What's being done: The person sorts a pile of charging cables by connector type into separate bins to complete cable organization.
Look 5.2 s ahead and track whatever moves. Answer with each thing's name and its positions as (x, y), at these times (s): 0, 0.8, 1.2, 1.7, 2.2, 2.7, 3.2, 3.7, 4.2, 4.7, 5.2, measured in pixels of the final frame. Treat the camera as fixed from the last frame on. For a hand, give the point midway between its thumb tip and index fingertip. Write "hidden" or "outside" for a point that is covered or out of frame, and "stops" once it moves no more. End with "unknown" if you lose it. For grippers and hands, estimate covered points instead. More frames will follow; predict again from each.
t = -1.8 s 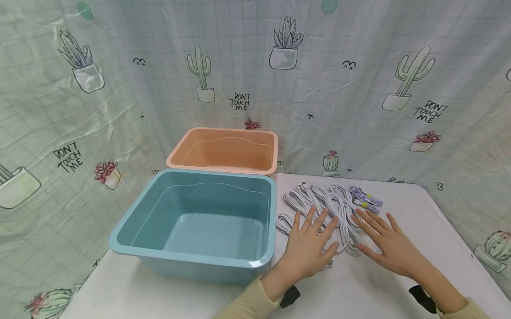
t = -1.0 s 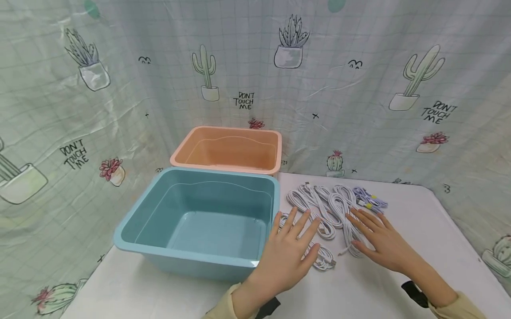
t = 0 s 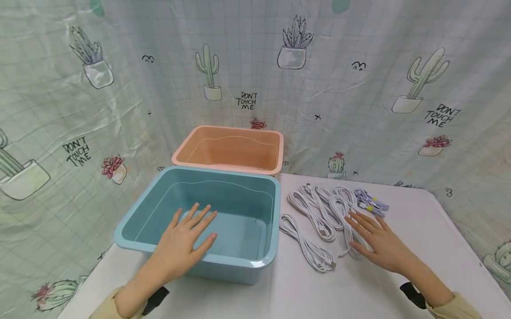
white coiled charging cable: (305, 242) (305, 242) (305, 242) (305, 242) (305, 242) (305, 242) (305, 242) (303, 241) (303, 241) (303, 240) (310, 229)
left hand: (216, 224) (152, 169) (169, 148) (188, 151) (198, 154) (205, 160) unknown
right hand: (347, 231) (348, 232) (341, 232) (331, 225) (318, 224) (305, 226) (296, 232) (294, 236) (293, 235) (294, 234) (299, 228)

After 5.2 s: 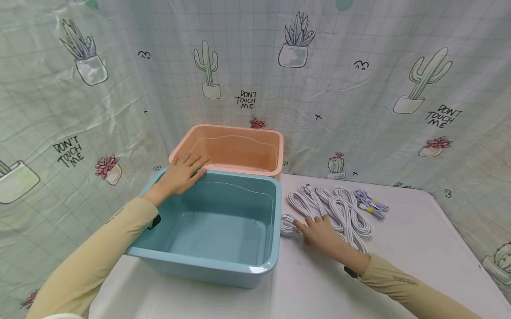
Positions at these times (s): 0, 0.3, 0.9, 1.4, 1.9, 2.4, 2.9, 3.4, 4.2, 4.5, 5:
white coiled charging cable: (311, 231) (317, 219) (324, 195) (319, 165) (298, 151) (274, 138) (254, 132) (247, 131) (239, 132) (241, 132) hidden
right hand: (300, 231) (306, 222) (314, 200) (306, 170) (285, 154) (261, 140) (242, 133) (234, 131) (227, 129) (229, 128) (238, 129)

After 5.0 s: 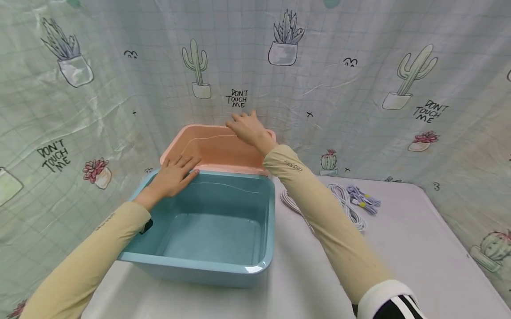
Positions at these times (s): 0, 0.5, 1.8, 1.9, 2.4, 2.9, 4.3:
right hand: (230, 128) (245, 130) (286, 167) (288, 171) (299, 185) (307, 196) (300, 216)

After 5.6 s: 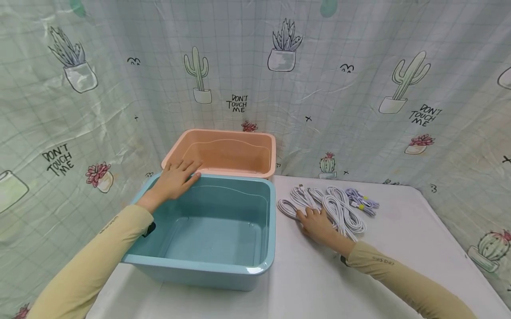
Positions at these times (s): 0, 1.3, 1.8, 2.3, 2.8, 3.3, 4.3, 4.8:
white coiled charging cable: (303, 219) (313, 201) (314, 187) (314, 175) (309, 164) (294, 154) (273, 141) (260, 139)
right hand: (299, 220) (308, 203) (311, 192) (310, 181) (306, 169) (293, 158) (271, 143) (258, 139)

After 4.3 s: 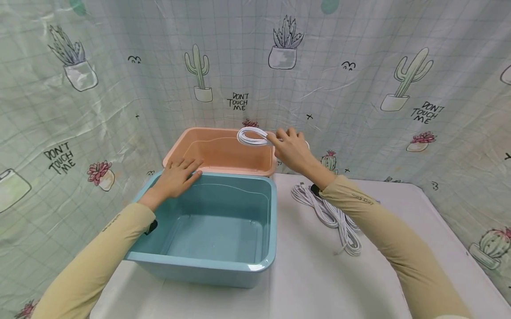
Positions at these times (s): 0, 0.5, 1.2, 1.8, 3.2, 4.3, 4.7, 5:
white coiled charging cable: (273, 140) (260, 138) (250, 135) (246, 135) (226, 166) stops
right hand: (271, 142) (259, 137) (246, 135) (243, 135) (245, 136) (278, 150) (290, 161) (301, 172)

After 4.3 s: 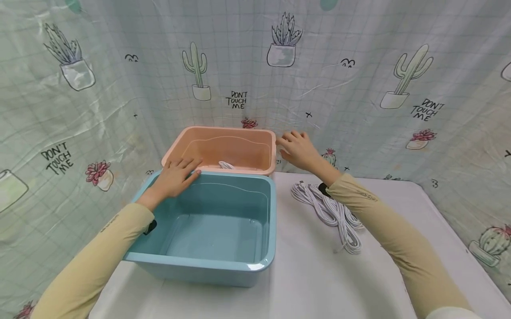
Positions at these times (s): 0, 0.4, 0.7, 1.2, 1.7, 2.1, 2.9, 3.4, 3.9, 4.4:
white coiled charging cable: (342, 223) (342, 223) (342, 223) (342, 223) (342, 223) (342, 223) (342, 223) (340, 222) (337, 217) (334, 204)
right hand: (277, 148) (289, 160) (300, 171) (315, 184) (326, 198) (330, 207) (333, 214) (331, 214) (329, 211) (325, 201)

